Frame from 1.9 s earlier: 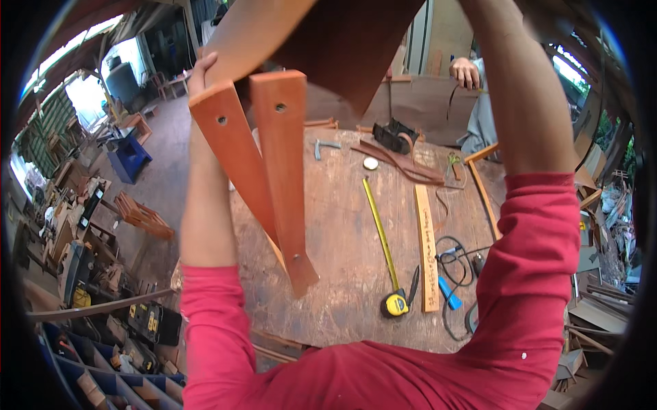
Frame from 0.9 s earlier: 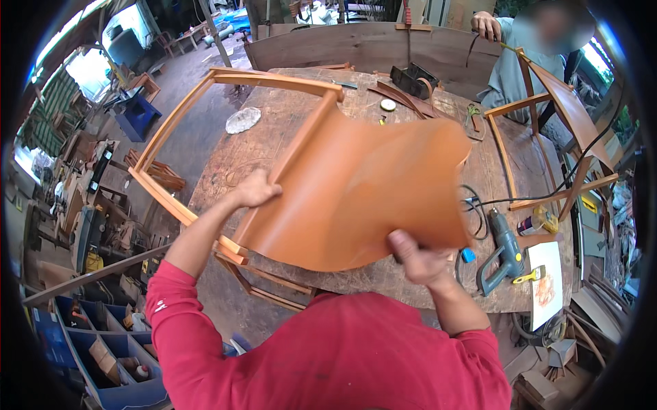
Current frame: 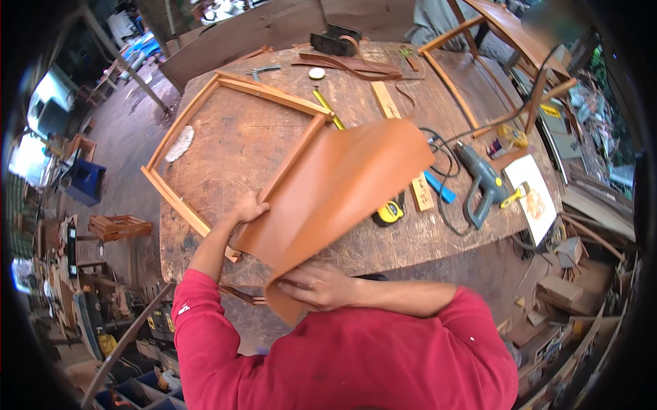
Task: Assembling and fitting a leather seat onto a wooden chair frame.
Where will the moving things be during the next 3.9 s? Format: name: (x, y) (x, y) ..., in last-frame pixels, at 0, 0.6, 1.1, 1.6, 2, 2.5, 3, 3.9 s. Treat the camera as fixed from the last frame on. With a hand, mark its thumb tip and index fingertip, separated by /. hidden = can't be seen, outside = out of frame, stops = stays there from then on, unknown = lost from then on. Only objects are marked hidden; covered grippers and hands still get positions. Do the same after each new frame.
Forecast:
wooden chair frame: (234, 159) (232, 162) (256, 163) (232, 157) (234, 160) (192, 184) (196, 201) (203, 190)
brown leather seat sheet: (334, 195) (309, 197) (334, 203) (346, 214) (334, 215) (313, 204) (304, 194) (305, 196)
left hand: (267, 206)/(264, 196) (284, 214)/(278, 198) (382, 240)/(384, 230) (191, 184)/(176, 194) (187, 198)/(184, 206) (167, 243)/(167, 245) (179, 258)/(179, 261) (295, 209)/(288, 200)
right hand: (301, 299)/(285, 284) (284, 302)/(279, 284) (409, 229)/(392, 220) (414, 221)/(414, 220) (408, 201)/(411, 200) (363, 138)/(360, 138) (327, 150)/(330, 147) (350, 187)/(350, 172)

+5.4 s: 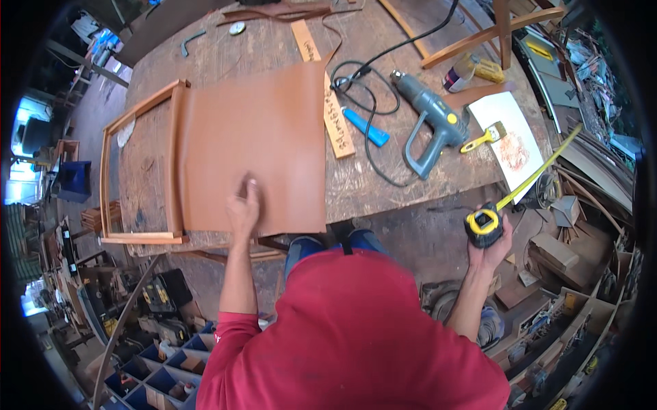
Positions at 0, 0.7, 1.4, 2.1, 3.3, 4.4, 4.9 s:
brown leather seat sheet: (251, 154) (255, 150) (252, 152) (247, 144) (240, 139) (238, 140) (238, 132)
yellow and black tape measure: (483, 225) (461, 199) (462, 185) (462, 169) stops
wooden straightedge with handwriting: (326, 90) (326, 90) (326, 90) (326, 90) (362, 78) (309, 112) (272, 148)
left hand: (250, 183)/(246, 176) (176, 208)/(164, 206) (181, 168)/(177, 168) (181, 145)/(191, 148) (307, 211)/(305, 204) (289, 193)/(289, 181) (283, 164)/(265, 143)
right hand: (507, 219)/(493, 202) (479, 185)/(474, 181) (466, 154)/(491, 158) (316, 175)/(336, 165) (366, 132)/(382, 112) (314, 189)/(324, 168) (296, 186)/(307, 174)

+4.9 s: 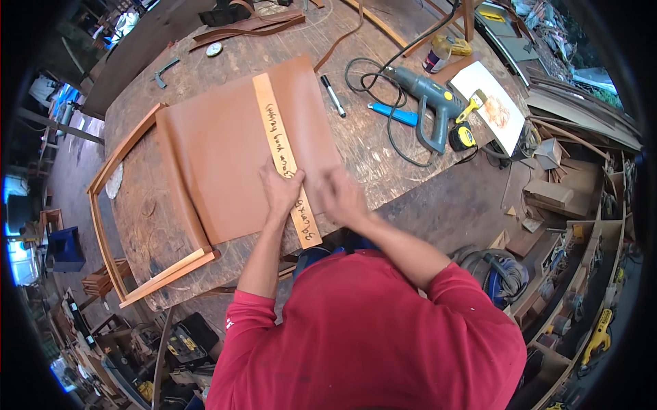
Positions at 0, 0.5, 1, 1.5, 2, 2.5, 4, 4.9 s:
wooden straightedge with handwriting: (284, 159) (292, 155) (301, 133) stops
blue utility knife: (393, 114) (393, 114) (393, 114) (395, 110) (410, 113) (417, 186) (359, 197) (361, 198)
thin leather offcut strip: (342, 39) (341, 35) (367, 22) (375, 41) stops
left hand: (301, 172)/(276, 156) (304, 171)/(284, 154) (314, 144)/(291, 130) (317, 142)/(294, 130) (321, 145)/(296, 134) (321, 144)/(292, 133) (315, 124)/(290, 102) (319, 124)/(296, 108)
right hand: (322, 189)/(328, 176) (327, 78)/(325, 67) (347, 34)/(354, 25) (391, 119)/(392, 108) (391, 123)/(397, 105) (403, 199)/(392, 191) (340, 215)/(350, 209) (342, 215)/(354, 211)

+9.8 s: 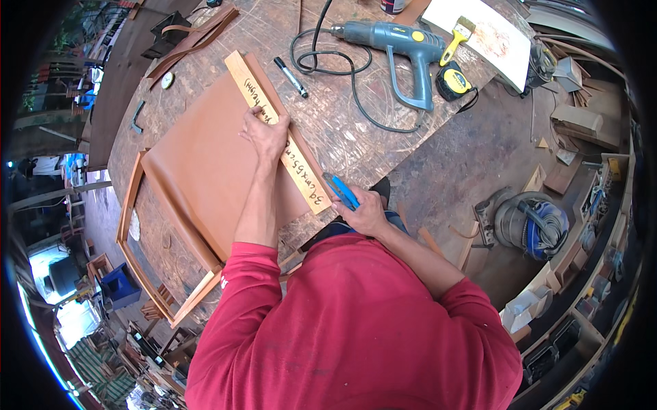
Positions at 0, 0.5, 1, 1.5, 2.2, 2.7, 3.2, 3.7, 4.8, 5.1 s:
blue utility knife: (342, 192) (341, 191) (340, 191) (356, 184) (345, 163) (342, 138) (273, 75) (246, 57) (251, 63) (258, 75)
left hand: (284, 116)/(256, 110) (282, 113)/(248, 108) (283, 114)/(253, 109) (267, 110)/(257, 103) (274, 131)/(260, 104) (274, 140)/(257, 100) (275, 151)/(258, 101) (278, 151)/(259, 101) unknown
right hand: (335, 204)/(342, 198) (335, 204)/(341, 199) (335, 204)/(341, 200) (350, 197)/(348, 189) (344, 165)/(345, 183) (342, 134)/(334, 146) (274, 87)/(278, 71) (254, 67)/(256, 64) (258, 72)/(258, 65) (269, 83)/(269, 78)

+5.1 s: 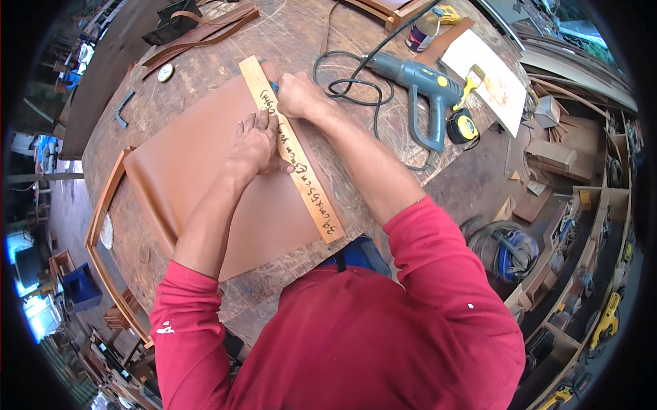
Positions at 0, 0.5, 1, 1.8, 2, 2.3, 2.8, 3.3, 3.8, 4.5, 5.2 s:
blue utility knife: (275, 87) (284, 104) (299, 130) (312, 157) (313, 160) (317, 167) (322, 177) (322, 161) (310, 156) (319, 174) (330, 196)
right hand: (287, 98)/(285, 93) (299, 118)/(295, 113) (313, 152)/(309, 143) (329, 184)/(322, 174) (329, 187)/(322, 173) (333, 194)/(326, 180) (335, 205)/(330, 187) (336, 187)/(332, 166) (322, 177)/(318, 158) (332, 198)/(328, 177) (342, 223)/(337, 198)

